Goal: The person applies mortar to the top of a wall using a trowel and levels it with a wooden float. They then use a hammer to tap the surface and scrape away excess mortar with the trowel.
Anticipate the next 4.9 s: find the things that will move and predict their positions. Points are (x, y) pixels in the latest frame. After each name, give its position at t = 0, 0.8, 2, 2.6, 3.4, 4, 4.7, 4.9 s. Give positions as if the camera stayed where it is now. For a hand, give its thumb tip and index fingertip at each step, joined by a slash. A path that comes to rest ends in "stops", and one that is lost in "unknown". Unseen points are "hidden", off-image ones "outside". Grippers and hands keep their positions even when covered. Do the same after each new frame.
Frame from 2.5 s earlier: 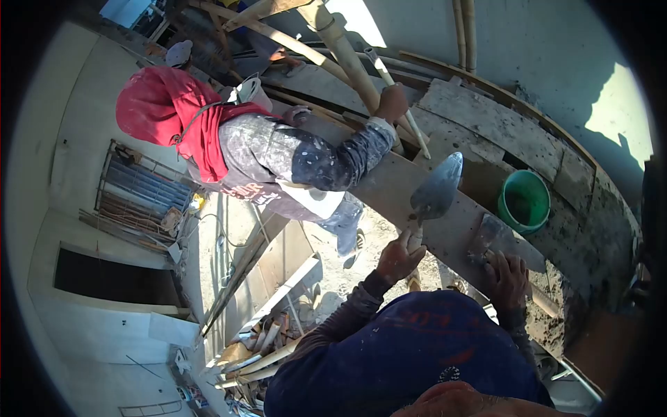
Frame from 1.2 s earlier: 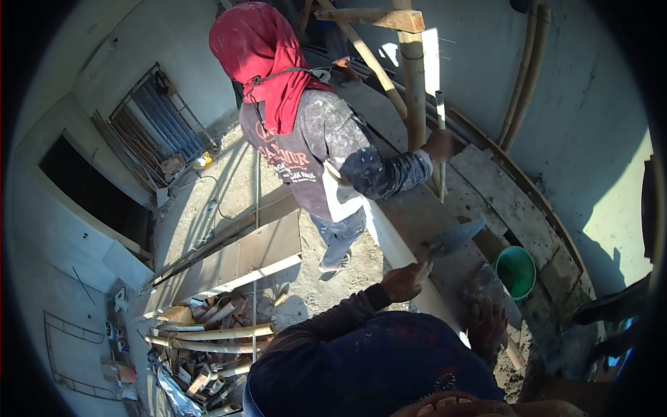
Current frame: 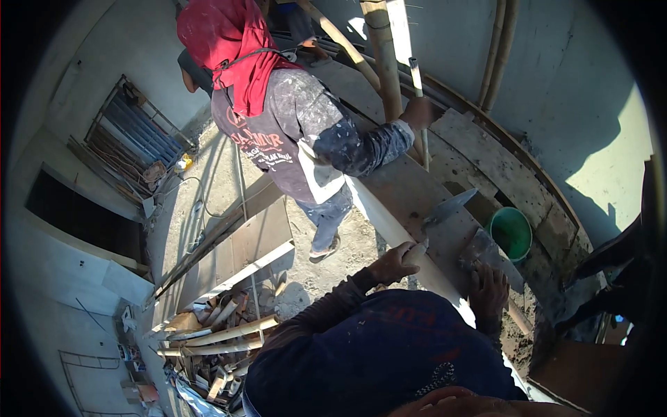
pointed steel trowel with wooden handle: (438, 217) (433, 195) (423, 159) (436, 163) (448, 160) (441, 160) (452, 162) (460, 165)
hatchet-style hammer with wooden handle: (488, 271) (490, 274) (449, 253) (472, 241) (483, 250) (462, 269) (461, 255) (456, 253)
left hand: (418, 270)/(414, 244) (410, 229)/(417, 249) (405, 200)/(416, 218) (414, 199)/(420, 217) (430, 220)/(418, 217) (430, 232)/(423, 220) (435, 222)/(425, 211) (437, 233)/(430, 221)
right hand: (478, 274)/(488, 263) (476, 274)/(484, 263) (450, 259)/(451, 247) (455, 247)/(463, 233) (465, 253)/(473, 243) (455, 269)/(458, 253) (459, 263)/(465, 248) (459, 263)/(462, 251)

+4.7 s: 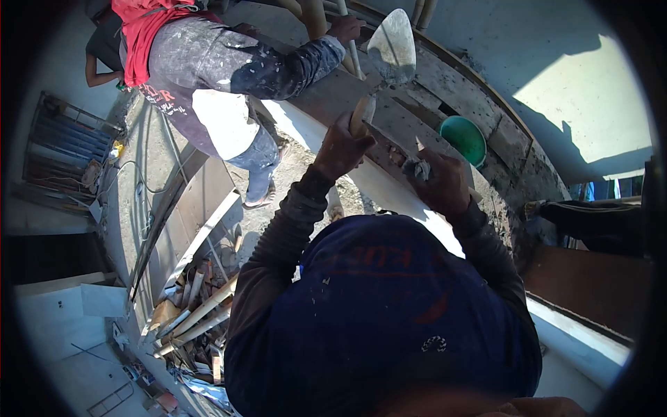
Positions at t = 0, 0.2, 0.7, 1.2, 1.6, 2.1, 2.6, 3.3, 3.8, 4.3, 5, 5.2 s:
pointed steel trowel with wooden handle: (388, 66) (398, 67) (406, 75) (398, 75) (397, 73) (389, 74) (377, 80) (333, 136) (308, 212) (306, 313) (322, 373) (330, 381)
hatchet-style hammer with wooden handle: (415, 167) (409, 166) (405, 172) (419, 176) (400, 168) (398, 169) (387, 162) (396, 200) (421, 184) (376, 286) (330, 263) (346, 251)
left hand: (377, 133)/(363, 123) (382, 145)/(372, 133) (369, 136)/(359, 122) (363, 136)/(352, 118) (364, 142)/(354, 123) (366, 143)/(351, 128) (367, 149)/(344, 134) (348, 197)/(335, 195) (322, 256)/(335, 257) (337, 322)/(339, 323) (347, 366)/(353, 364) (355, 370)/(361, 368)
right hand: (415, 177)/(419, 159) (415, 177)/(416, 162) (416, 174)/(408, 161) (408, 179)/(413, 159) (403, 179)/(410, 162) (410, 175)/(405, 162) (400, 168)/(398, 155) (400, 201)/(401, 193) (408, 184)/(413, 172) (372, 297)/(371, 283) (341, 259)/(335, 252) (349, 250)/(344, 243)

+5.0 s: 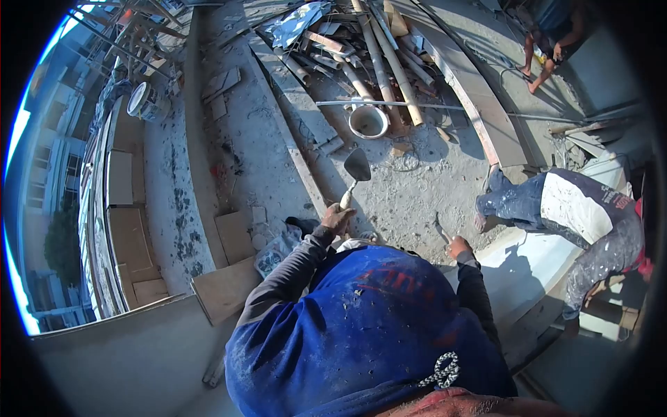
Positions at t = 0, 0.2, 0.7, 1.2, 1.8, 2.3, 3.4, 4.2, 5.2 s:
pointed steel trowel with wooden handle: (355, 173) (340, 176) (326, 148) (441, 167) hidden hidden (453, 178) (467, 194) (471, 186)
hatchet-style hammer with wooden handle: (445, 236) (444, 252) (378, 206) hidden hidden hidden hidden hidden hidden
left hand: (353, 207)/(348, 213) (345, 214)/(340, 219) (345, 196)/(337, 197) (416, 217)/(405, 175) (333, 219)/(327, 206) (327, 220)/(323, 217) (441, 128)/(445, 127) (437, 165)/(441, 150) (437, 155)/(442, 149)
right hand: (445, 248)/(453, 244) (445, 257)/(450, 254) (377, 209)/(370, 197) (412, 196)/(405, 192) (442, 268)/(450, 267) (442, 281)/(452, 280) (453, 236)/(467, 223) (467, 258)/(482, 244) (470, 253)/(486, 240)

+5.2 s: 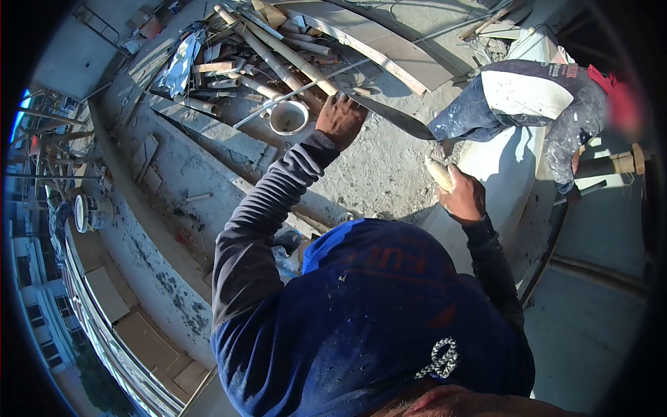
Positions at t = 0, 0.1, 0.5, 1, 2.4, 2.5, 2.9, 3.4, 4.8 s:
pointed steel trowel with wooden handle: (406, 127) (408, 129) (397, 144) (392, 152) (415, 140) (416, 142) (421, 137) (424, 137) (421, 142)
left hand: (358, 117)/(360, 108) (357, 115)/(359, 102) (371, 107)/(368, 92) (376, 96)/(376, 85) (396, 81)/(328, 38) (397, 79)/(328, 38) (399, 82)/(338, 46) (402, 77)/(359, 55) (406, 100)/(383, 67)
right hand: (440, 189)/(448, 169) (440, 191)/(450, 173) (427, 198)/(436, 179) (420, 196)/(431, 179) (440, 194)/(451, 180) (440, 195)/(450, 180) (440, 191)/(450, 183) (435, 193)/(445, 186) (448, 193)/(459, 178)

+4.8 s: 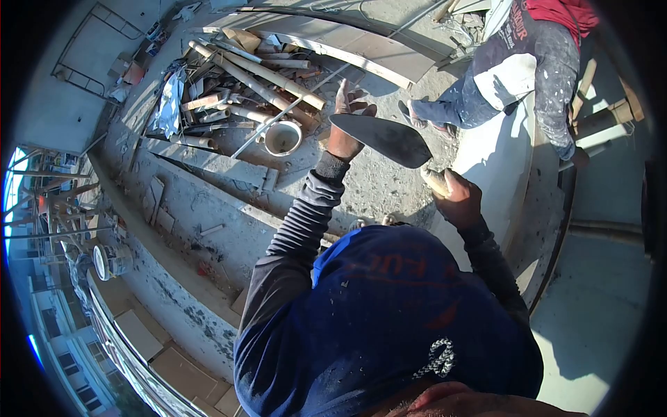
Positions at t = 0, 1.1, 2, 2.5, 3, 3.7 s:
pointed steel trowel with wooden handle: (398, 145) (406, 158) (380, 89) (457, 175) (422, 168) (419, 170)
left hand: (372, 109)/(343, 81) (330, 115)/(331, 120) (405, 141)/(402, 142) (414, 199)/(411, 184) (388, 193)/(383, 190) (376, 200)/(382, 187)
right hand: (436, 190)/(444, 173) (457, 188)/(467, 176) (427, 153)/(431, 142) (452, 130)/(460, 121) (455, 134)/(463, 124) (443, 144)/(459, 126)

